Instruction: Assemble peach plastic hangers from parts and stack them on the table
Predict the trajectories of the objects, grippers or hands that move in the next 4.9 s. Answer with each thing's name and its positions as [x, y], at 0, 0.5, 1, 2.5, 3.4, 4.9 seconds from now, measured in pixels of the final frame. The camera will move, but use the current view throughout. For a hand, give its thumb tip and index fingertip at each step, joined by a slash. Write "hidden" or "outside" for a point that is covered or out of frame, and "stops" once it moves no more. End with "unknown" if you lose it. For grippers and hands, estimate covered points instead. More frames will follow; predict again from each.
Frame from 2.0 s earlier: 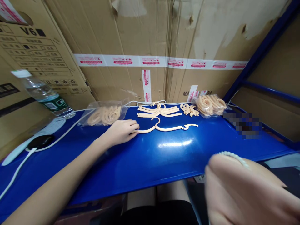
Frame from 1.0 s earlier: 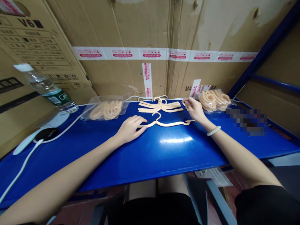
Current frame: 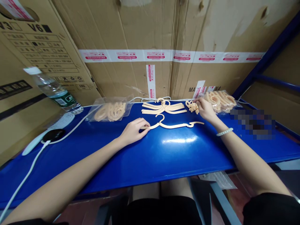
peach plastic hanger body: [163, 110] [163, 110] [163, 110] [163, 109] [158, 111] [155, 110]
left hand: [148, 128]/[150, 128] [146, 125]/[148, 124] [145, 124]/[148, 123] [136, 113]/[139, 116] [145, 121]/[150, 115] [145, 119]/[148, 117]
right hand: [197, 101]/[193, 103] [190, 110]/[185, 109] [186, 113]/[181, 109] [184, 112]/[183, 113] [176, 118]/[180, 120] [186, 106]/[189, 105]

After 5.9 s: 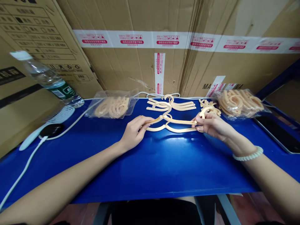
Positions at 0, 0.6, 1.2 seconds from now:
peach plastic hanger body: [164, 117] [164, 111] [164, 125]
small peach hanger end hook: [204, 112] [210, 111] [206, 123]
left hand: [149, 123]/[154, 121] [151, 124]/[154, 120] [147, 128]/[147, 128]
right hand: [194, 119]/[196, 121] [196, 116]/[200, 115] [212, 121]/[211, 119]

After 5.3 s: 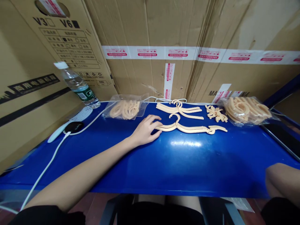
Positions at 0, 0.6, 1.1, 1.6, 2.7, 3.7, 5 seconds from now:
left hand: [160, 130]/[163, 127] [160, 129]/[163, 127] [160, 129]/[163, 127] [159, 129]/[162, 125] [158, 128]/[160, 129] [157, 123]/[153, 127] [161, 137]/[153, 141]

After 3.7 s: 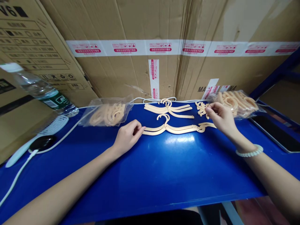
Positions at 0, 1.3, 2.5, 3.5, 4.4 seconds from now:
peach plastic hanger body: [168, 110] [168, 110] [167, 110] [177, 106] [162, 116]
left hand: [144, 127]/[139, 132] [149, 142]/[140, 148] [150, 142]/[141, 148] [150, 139]/[142, 147] [146, 131]/[153, 126]
right hand: [204, 106]/[207, 112] [200, 114]/[196, 115] [191, 117]/[188, 117] [195, 113]/[198, 114] [202, 110]/[200, 109]

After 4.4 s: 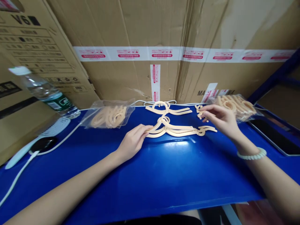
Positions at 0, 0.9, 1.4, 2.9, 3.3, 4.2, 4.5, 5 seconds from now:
peach plastic hanger body: [163, 119] [163, 121] [162, 120] [162, 124] [163, 127] [162, 120] [161, 119] [163, 127]
small peach hanger end hook: hidden [210, 114] [215, 109] [200, 117] [197, 119] [202, 117] [206, 113] [207, 122]
left hand: [147, 133]/[154, 128] [148, 135]/[155, 130] [148, 134]/[155, 129] [146, 132]/[152, 130] [146, 133]/[153, 131] [146, 133]/[153, 130] [148, 134]/[151, 128] [144, 132]/[145, 132]
right hand: [202, 113]/[200, 112] [212, 116]/[207, 118] [216, 106]/[213, 108] [193, 123]/[195, 125] [190, 126]/[192, 128] [191, 125]/[195, 127] [195, 121]/[197, 121] [211, 120]/[209, 119]

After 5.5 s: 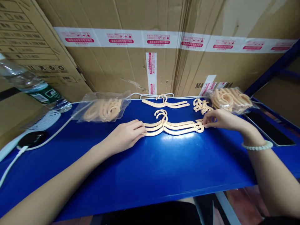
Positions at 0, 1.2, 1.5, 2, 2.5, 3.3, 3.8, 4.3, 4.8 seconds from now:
left hand: [144, 133]/[145, 135] [145, 131]/[149, 125] [145, 129]/[150, 123] [146, 129]/[151, 124] [150, 137]/[146, 144] [156, 147]/[153, 150] [153, 149]/[149, 155] [155, 148]/[150, 154] [156, 148]/[155, 153]
right hand: [203, 126]/[205, 126] [198, 129]/[194, 120] [198, 127]/[195, 119] [193, 120]/[194, 118] [209, 100]/[215, 109] [213, 98]/[216, 104] [209, 100]/[215, 105] [208, 101]/[214, 106] [207, 101]/[211, 105]

